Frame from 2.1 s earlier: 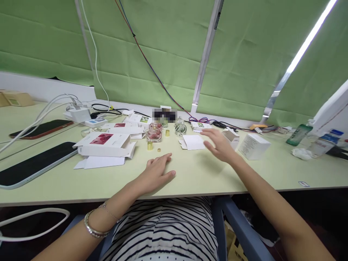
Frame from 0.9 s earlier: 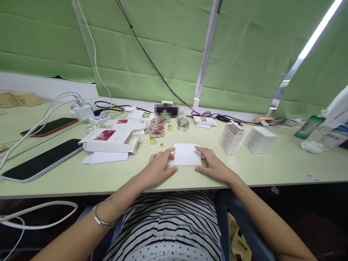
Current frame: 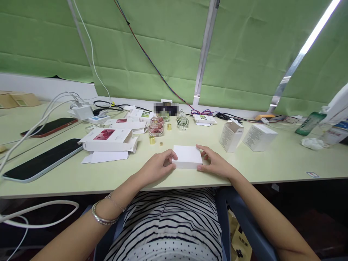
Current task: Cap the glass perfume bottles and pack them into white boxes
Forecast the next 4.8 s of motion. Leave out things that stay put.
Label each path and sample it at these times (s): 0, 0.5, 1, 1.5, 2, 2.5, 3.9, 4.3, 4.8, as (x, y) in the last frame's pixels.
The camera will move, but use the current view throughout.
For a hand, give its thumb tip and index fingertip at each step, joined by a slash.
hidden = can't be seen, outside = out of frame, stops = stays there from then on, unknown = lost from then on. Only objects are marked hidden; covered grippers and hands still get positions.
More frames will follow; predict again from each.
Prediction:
white cardboard box liner: (187, 157) (187, 157) (187, 158) (184, 149) (177, 155) (178, 156) hidden (171, 149) (170, 150)
white perfume box with green picture: (231, 137) (231, 137) (231, 137) (231, 137) (231, 137) (231, 136) (193, 154) stops
left hand: (174, 164)/(176, 162) (175, 165)/(176, 164) (176, 166)/(177, 158) (185, 168)/(177, 142) (190, 178)/(189, 160) (189, 177)/(187, 166) unknown
right hand: (198, 168)/(196, 147) (198, 169)/(196, 150) (198, 173)/(195, 147) (197, 169)/(196, 139) (187, 179)/(188, 147) (226, 141)/(241, 131) (200, 164)/(194, 154) stops

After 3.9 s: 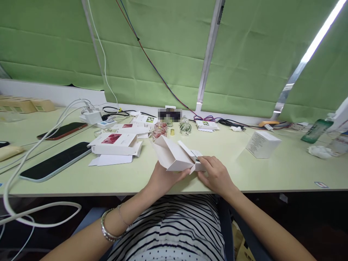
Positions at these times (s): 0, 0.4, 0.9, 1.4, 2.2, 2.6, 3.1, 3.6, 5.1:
white cardboard box liner: hidden (174, 154) (173, 154) (173, 154) (174, 151) (173, 149) (188, 142) (196, 151) hidden
white perfume box with green picture: (196, 159) (195, 160) (195, 160) (194, 160) (194, 160) (195, 160) (193, 161) (191, 168) (252, 143)
right hand: (202, 169)/(196, 159) (202, 171)/(195, 160) (201, 171)/(195, 160) (201, 172)/(194, 159) (200, 170)/(194, 157) (199, 170)/(195, 157) (199, 173)/(198, 163) (197, 182)/(195, 171) (249, 151)/(259, 149)

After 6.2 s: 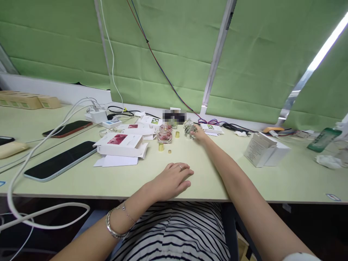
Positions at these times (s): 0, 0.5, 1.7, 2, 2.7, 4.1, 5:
round green glass perfume bottle: (190, 130) (195, 150) (191, 167) (194, 168) stops
small spray nozzle: hidden hidden (197, 143) (195, 153) stops
left hand: (190, 182)/(194, 175) (187, 172)/(180, 150) (186, 170)/(188, 154) stops
right hand: (192, 131)/(192, 126) (198, 148)/(199, 143) (198, 146)/(197, 144) (198, 156)/(195, 153) (198, 156)/(194, 154) stops

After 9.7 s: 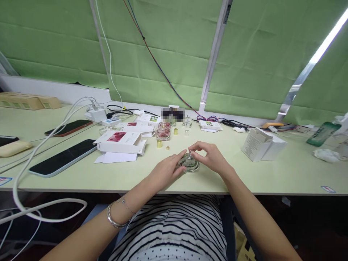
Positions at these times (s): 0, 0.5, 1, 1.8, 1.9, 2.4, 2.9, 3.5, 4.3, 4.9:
clear square perfume cap: (186, 133) (186, 133) (186, 133) (186, 133) (186, 133) (187, 133) (187, 131) (196, 146) (191, 150) (191, 152)
right hand: (193, 153)/(188, 152) (191, 153)/(188, 150) (191, 152)/(188, 147) (199, 145)/(193, 147) (199, 146)/(195, 146) (188, 136)/(188, 127) (186, 137)/(184, 131) (196, 148)/(192, 145) (191, 157)/(190, 147) (191, 166)/(189, 146)

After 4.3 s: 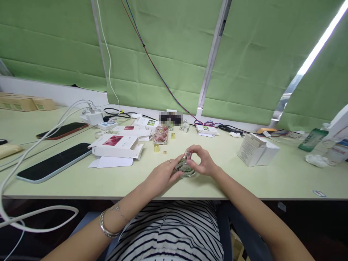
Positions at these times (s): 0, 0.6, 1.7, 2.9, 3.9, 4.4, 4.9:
white perfume box with green picture: (251, 150) (251, 150) (249, 150) (198, 160) (199, 158) stops
round green glass perfume bottle: (186, 168) (186, 167) (186, 168) (202, 148) (206, 143) (203, 147) hidden
clear square perfume cap: (189, 155) (188, 157) (189, 155) (198, 128) (209, 133) (205, 139) hidden
left hand: (181, 172)/(183, 155) (181, 172)/(183, 155) (181, 172)/(185, 157) (198, 152)/(196, 142) (203, 146)/(210, 137) (200, 147)/(210, 137) (199, 149)/(202, 147)
right hand: (188, 162)/(187, 153) (188, 171)/(187, 152) (245, 143)/(263, 132) (200, 159)/(206, 142) stops

